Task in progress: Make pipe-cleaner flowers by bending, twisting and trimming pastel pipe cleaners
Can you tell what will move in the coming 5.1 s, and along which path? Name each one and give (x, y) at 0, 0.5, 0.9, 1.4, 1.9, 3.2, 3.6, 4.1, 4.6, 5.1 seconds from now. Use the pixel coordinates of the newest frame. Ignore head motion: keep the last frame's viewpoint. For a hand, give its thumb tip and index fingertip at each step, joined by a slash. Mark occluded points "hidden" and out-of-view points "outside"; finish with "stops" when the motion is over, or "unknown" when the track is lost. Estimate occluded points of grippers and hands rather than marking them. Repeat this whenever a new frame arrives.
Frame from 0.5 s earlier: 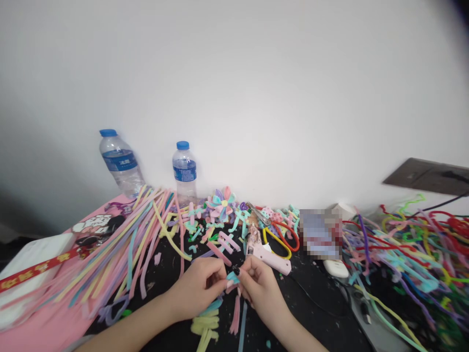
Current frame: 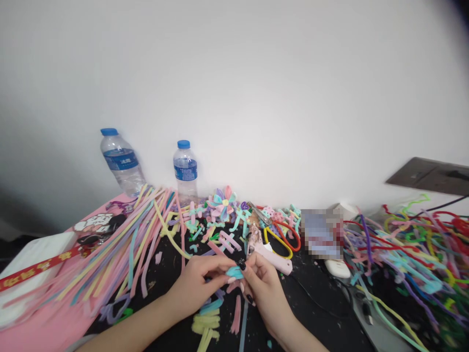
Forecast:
small light-blue pipe-cleaner piece: (234, 273) (235, 273) (235, 271) (231, 281) (229, 269) (230, 282) (231, 285) (232, 289) (235, 284) (235, 282)
left hand: (232, 277)/(239, 269) (234, 274)/(236, 271) (232, 271)/(234, 276) (232, 282)/(227, 299) (231, 272)/(229, 287) (229, 281)/(221, 299) (227, 282)/(223, 295) (229, 282)/(223, 301) (227, 278)/(223, 293) (228, 276)/(224, 293)
right hand: (241, 261)/(246, 274) (241, 262)/(245, 271) (241, 261)/(243, 269) (235, 278)/(238, 285) (239, 274)/(240, 288) (235, 277)/(239, 290) (238, 276)/(242, 289) (238, 280)/(246, 292) (240, 275)/(245, 287) (240, 271)/(247, 286)

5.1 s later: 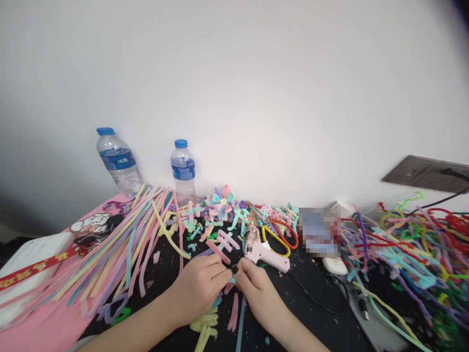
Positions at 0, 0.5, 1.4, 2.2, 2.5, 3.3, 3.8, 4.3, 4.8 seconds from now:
small light-blue pipe-cleaner piece: (232, 280) (225, 264) (221, 258) (209, 245) (208, 249) (210, 250) (209, 245) (212, 242) (227, 266)
scissors with yellow and red handles: (273, 227) (273, 227) (280, 219) (244, 264) (243, 266) (243, 266) (244, 265) (260, 243) (274, 223)
left hand: (225, 274)/(221, 291) (228, 263)/(227, 283) (227, 258)/(223, 265) (214, 249)/(212, 256) (215, 252)/(209, 261) (215, 251)/(207, 260) (212, 247)/(207, 256) (217, 245)/(213, 254) (232, 271)/(230, 283)
right hand: (238, 269)/(245, 284) (283, 235)/(280, 228) (285, 234)/(287, 225) (251, 279)/(251, 268) (246, 279)/(249, 267) (246, 279)/(249, 269) (247, 276)/(251, 268) (261, 250)/(265, 245) (283, 234)/(279, 220)

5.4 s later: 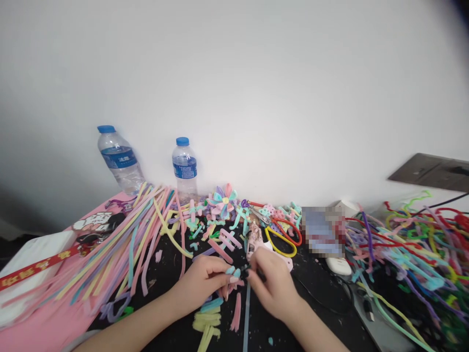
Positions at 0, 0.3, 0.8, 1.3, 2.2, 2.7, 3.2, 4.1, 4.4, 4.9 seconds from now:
small light-blue pipe-cleaner piece: (234, 273) (233, 277) (234, 277) hidden hidden hidden hidden (229, 260) (227, 254) (226, 253)
scissors with yellow and red handles: (275, 228) (275, 228) (275, 228) (275, 228) (275, 228) (275, 228) (275, 228) (283, 226) (269, 248) (259, 265)
left hand: (235, 277)/(233, 293) (229, 279)/(227, 297) (230, 276)/(227, 288) (229, 275)/(226, 286) (238, 284)/(226, 304) (229, 272)/(225, 289) (228, 276)/(226, 292) (223, 259)/(232, 266) (226, 254)/(228, 271) (225, 253)/(226, 268)
right hand: (250, 266)/(256, 274) (235, 275)/(241, 287) (241, 270)/(241, 285) (243, 268)/(247, 282) (242, 282)/(244, 300) (241, 266)/(247, 282) (240, 266)/(247, 282) (290, 239)/(293, 236) (268, 259)/(276, 250) (259, 281)/(266, 265)

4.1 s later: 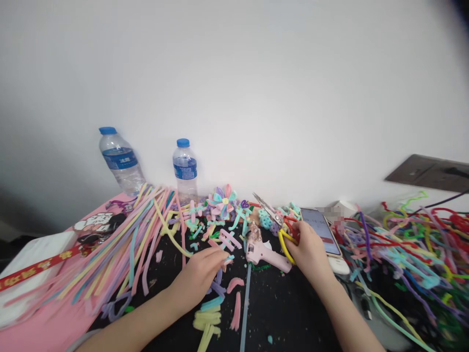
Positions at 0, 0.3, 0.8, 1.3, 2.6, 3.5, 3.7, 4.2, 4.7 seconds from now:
small light-blue pipe-cleaner piece: (229, 259) (227, 254) (226, 252) (227, 252) (222, 252) (222, 244) (222, 244) (221, 243) (222, 258)
scissors with yellow and red handles: (282, 226) (269, 248) (258, 264) (259, 267) (262, 260) (250, 273) (251, 273) (253, 271) (256, 279)
left hand: (223, 258)/(232, 266) (226, 254)/(228, 270) (226, 253)/(226, 267) (226, 252)/(225, 271) (222, 250)/(220, 259) (214, 252)/(219, 256) (215, 251)/(219, 254) (222, 245)/(221, 259) (220, 262)/(224, 263)
right hand: (289, 239)/(292, 236) (267, 258)/(276, 250) (259, 280)/(265, 264) (258, 284)/(267, 271) (264, 275)/(264, 260) (250, 282)/(259, 286) (249, 282)/(261, 287) (248, 283)/(264, 286) (255, 297)/(270, 287)

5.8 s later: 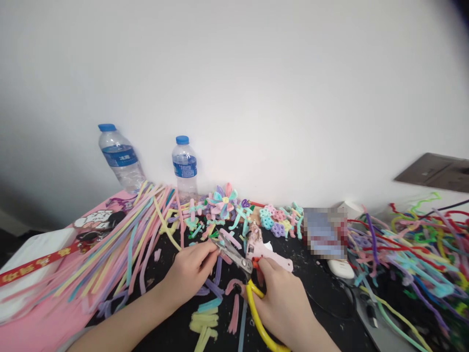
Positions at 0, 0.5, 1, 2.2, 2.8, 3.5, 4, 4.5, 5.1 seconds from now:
scissors with yellow and red handles: (251, 272) (249, 274) (252, 274) (249, 277) (249, 277) (251, 282) (260, 264) (250, 273) (251, 274)
left hand: (213, 252)/(217, 258) (213, 252)/(217, 259) (219, 248)/(219, 261) (215, 252)/(217, 259) (214, 252)/(218, 258) (217, 256)/(217, 262) (216, 239)/(218, 246) (213, 248)/(219, 248) (213, 245)/(217, 253)
right hand: (250, 281)/(260, 282) (245, 281)/(257, 286) (248, 287)/(264, 289) (247, 285)/(254, 285) (247, 284)/(257, 291) (248, 299)/(262, 294) (257, 280)/(264, 273) (249, 285)/(258, 287) (247, 282)/(262, 289)

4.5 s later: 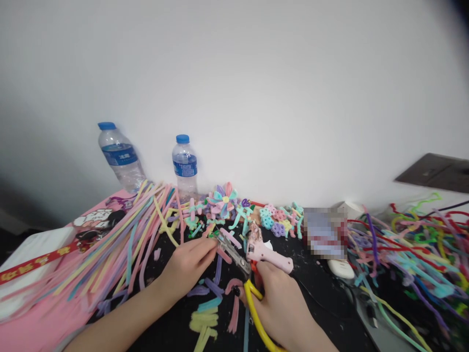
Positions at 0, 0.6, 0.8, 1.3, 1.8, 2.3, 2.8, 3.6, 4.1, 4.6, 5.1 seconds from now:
scissors with yellow and red handles: (251, 273) (251, 273) (254, 274) (262, 260) (262, 257) (262, 258) (261, 258) (252, 266) (250, 268) (250, 269) (247, 271)
left hand: (213, 247)/(219, 248) (213, 245)/(217, 252) (216, 245)/(217, 259) (216, 243)/(220, 245) (212, 241)/(222, 233) (215, 237)/(222, 231) (217, 240)/(219, 232) (223, 245)/(216, 249) (224, 247)/(215, 251) (223, 246)/(219, 249) (221, 246)/(217, 255)
right hand: (249, 284)/(258, 287) (247, 282)/(262, 289) (251, 284)/(265, 288) (260, 279)/(265, 266) (259, 268)/(267, 263) (259, 267)/(267, 264) (259, 266)/(267, 261) (251, 276)/(259, 272) (249, 278)/(256, 275) (247, 279)/(257, 278) (243, 282)/(254, 278)

